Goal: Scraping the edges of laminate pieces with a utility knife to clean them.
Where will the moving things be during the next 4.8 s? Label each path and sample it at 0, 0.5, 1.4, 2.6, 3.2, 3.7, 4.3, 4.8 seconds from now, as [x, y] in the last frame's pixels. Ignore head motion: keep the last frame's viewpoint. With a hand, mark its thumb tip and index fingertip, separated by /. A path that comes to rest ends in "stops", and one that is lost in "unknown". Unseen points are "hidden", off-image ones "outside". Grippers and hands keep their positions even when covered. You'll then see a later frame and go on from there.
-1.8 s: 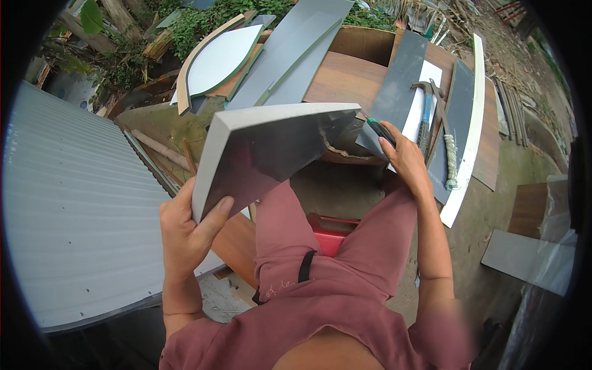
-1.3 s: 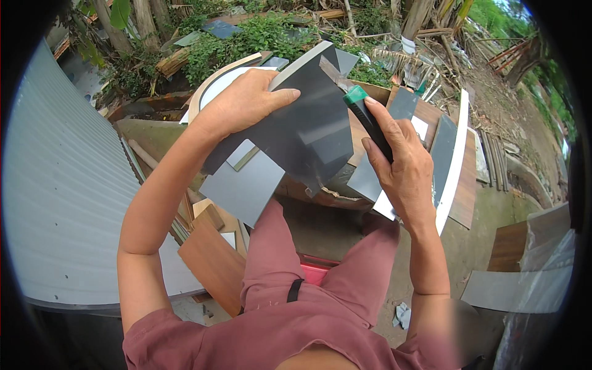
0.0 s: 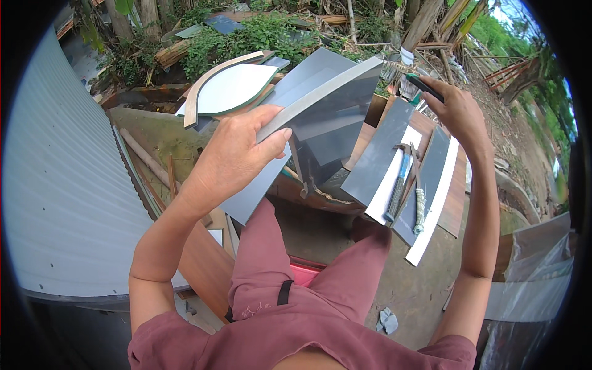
green and black utility knife: [418, 83] [377, 116] [381, 133] [318, 178] [321, 175] [322, 190] [325, 198] [314, 212]
dark gray notched laminate panel: [328, 125] [328, 126] [313, 120] [291, 126] [305, 134] [301, 133] [301, 136] [227, 168]
left hand: [287, 134]/[285, 119] [267, 140]/[269, 124] [262, 128]/[262, 115] [260, 118]/[256, 107] [264, 115]/[261, 110] [265, 113]/[261, 109] [260, 117]/[257, 109] [191, 140]/[200, 131]
right hand: [424, 95]/[420, 77] [388, 126]/[380, 115] [379, 144]/[382, 133] [330, 184]/[326, 171] [335, 185]/[330, 171] [332, 198]/[329, 183] [333, 206]/[331, 195] [322, 218]/[320, 207]

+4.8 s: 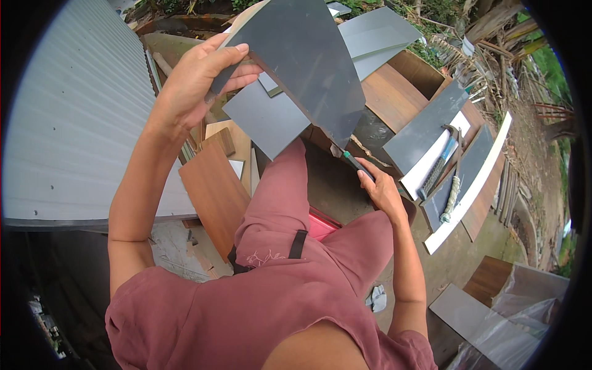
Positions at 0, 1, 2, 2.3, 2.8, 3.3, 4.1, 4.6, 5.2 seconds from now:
green and black utility knife: [355, 164] [365, 183] [365, 190] [355, 188] [344, 192] [366, 180] [348, 160] [322, 224] [347, 202]
dark gray notched laminate panel: [301, 65] [179, 132] [217, 164] [224, 166] stops
long narrow gray laminate strip: [356, 51] [356, 51] [356, 51] [356, 51] [387, 67] [418, 106] [368, 140] [350, 151] [354, 147]
left hand: [243, 42]/[255, 38] [157, 146]/[155, 147] [224, 127]/[221, 127] [281, 94]/[264, 64] [297, 111]/[280, 82] [305, 184]/[293, 153] [299, 174]/[309, 189] [309, 180]/[314, 198] [308, 182]/[312, 200]
right hand: [362, 173]/[362, 160] [369, 195]/[367, 182] [369, 196]/[361, 190] [360, 191]/[352, 187] [348, 195]/[343, 189] [360, 191]/[363, 178] [344, 178]/[358, 151] [334, 244]/[323, 222] [355, 220]/[351, 197]

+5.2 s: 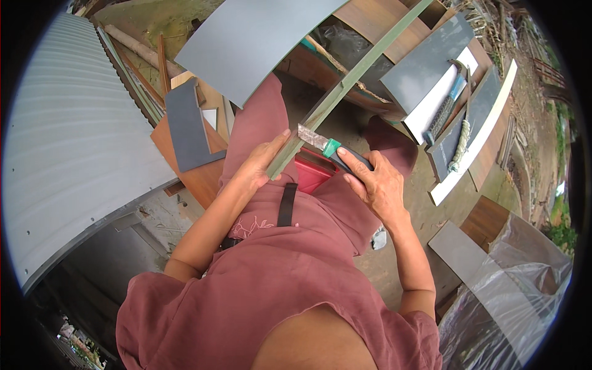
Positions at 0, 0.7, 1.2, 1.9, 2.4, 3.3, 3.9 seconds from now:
green and black utility knife: [338, 153] [378, 94] [386, 64] [427, 21] [450, 22] [394, 56] [438, 33]
long narrow gray laminate strip: [344, 88] [344, 76] [348, 61] [354, 48] [346, 48] [323, 81] outside
left hand: [287, 130]/[295, 149] [266, 135]/[275, 157] [254, 138]/[264, 161] [249, 141]/[260, 164] [249, 138]/[261, 160] [221, 152]/[230, 148] [135, 79]/[131, 41]
right hand: [349, 173]/[343, 147] [386, 121]/[382, 94] [394, 87]/[390, 64] [432, 34]/[432, 18] [451, 30]/[454, 21] [395, 68]/[400, 53] [447, 103]/[465, 32]

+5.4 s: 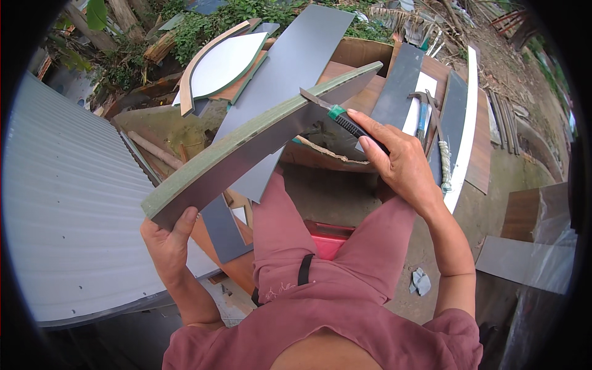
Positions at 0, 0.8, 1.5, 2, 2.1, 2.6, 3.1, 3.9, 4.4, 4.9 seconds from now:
green and black utility knife: [344, 120] [389, 82] [370, 62] [383, 73] [384, 74] [380, 90] [375, 91] [251, 177] [376, 103] [295, 134]
long narrow gray laminate strip: [264, 139] [268, 125] [261, 118] [265, 114] [265, 115] [264, 116] [247, 126] [258, 132] [260, 139] [252, 152]
left hand: [191, 208]/[178, 188] [183, 206]/[174, 186] [179, 194]/[174, 179] [174, 187]/[171, 174] [175, 187]/[172, 174] [174, 190]/[171, 175] [180, 188]/[176, 174] [193, 202]/[181, 180] [178, 206]/[169, 185] [157, 225]/[167, 192]
right hand: [362, 141]/[355, 112] [394, 90]/[394, 80] [376, 71]/[375, 63] [389, 64]/[383, 73] [388, 65]/[383, 74] [385, 79]/[380, 90] [379, 90]/[376, 93] [292, 209]/[255, 171] [377, 124]/[387, 93] [307, 158]/[310, 125]

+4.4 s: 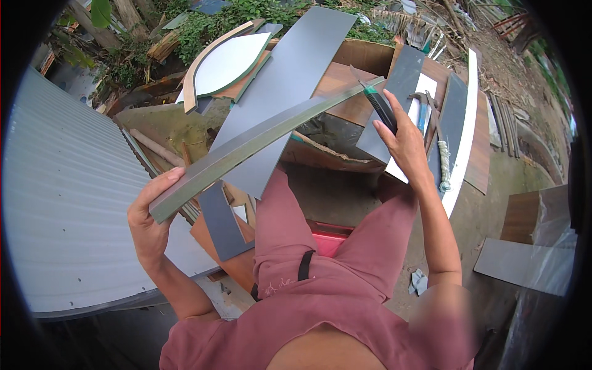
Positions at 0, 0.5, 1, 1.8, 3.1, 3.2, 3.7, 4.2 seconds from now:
green and black utility knife: [376, 102] [298, 131] [302, 151] [295, 145] [359, 103] [354, 100] [370, 102] [380, 112]
long narrow gray laminate strip: [264, 134] [248, 152] [251, 150] [201, 145] [208, 95] [182, 113] [124, 231] [142, 237]
left hand: [183, 198]/[174, 176] [160, 216]/[171, 185] [171, 205]/[175, 197] [170, 221]/[155, 182] [144, 210]/[139, 191] [137, 207]/[140, 195] [86, 287]/[90, 280] [132, 257]/[133, 254]
right hand: [377, 122]/[387, 92] [309, 154]/[312, 122] [310, 172]/[313, 143] [315, 178]/[300, 134] [361, 95]/[359, 103] [355, 91]/[355, 102] [374, 93]/[371, 102] [385, 105]/[380, 114]

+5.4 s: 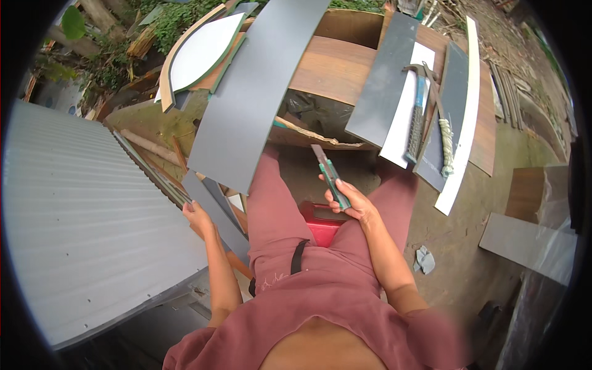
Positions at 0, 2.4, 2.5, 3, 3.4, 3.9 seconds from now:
green and black utility knife: [330, 176] [321, 176] [319, 178] [308, 159] [304, 158] [311, 155]
blue-handled hammer and metal file: [428, 116] [427, 99] [444, 109] [504, 142] [488, 144] [484, 142]
left hand: [195, 201]/[188, 203] [412, 121]/[405, 114] [425, 129]/[417, 120] [490, 162]/[486, 153] [476, 158]/[472, 156] [475, 157]/[465, 142]
right hand: [339, 179]/[322, 178] [316, 180]/[314, 184] [313, 180]/[311, 185] [330, 172]/[324, 166] [328, 169]/[324, 161] [334, 168]/[326, 164]

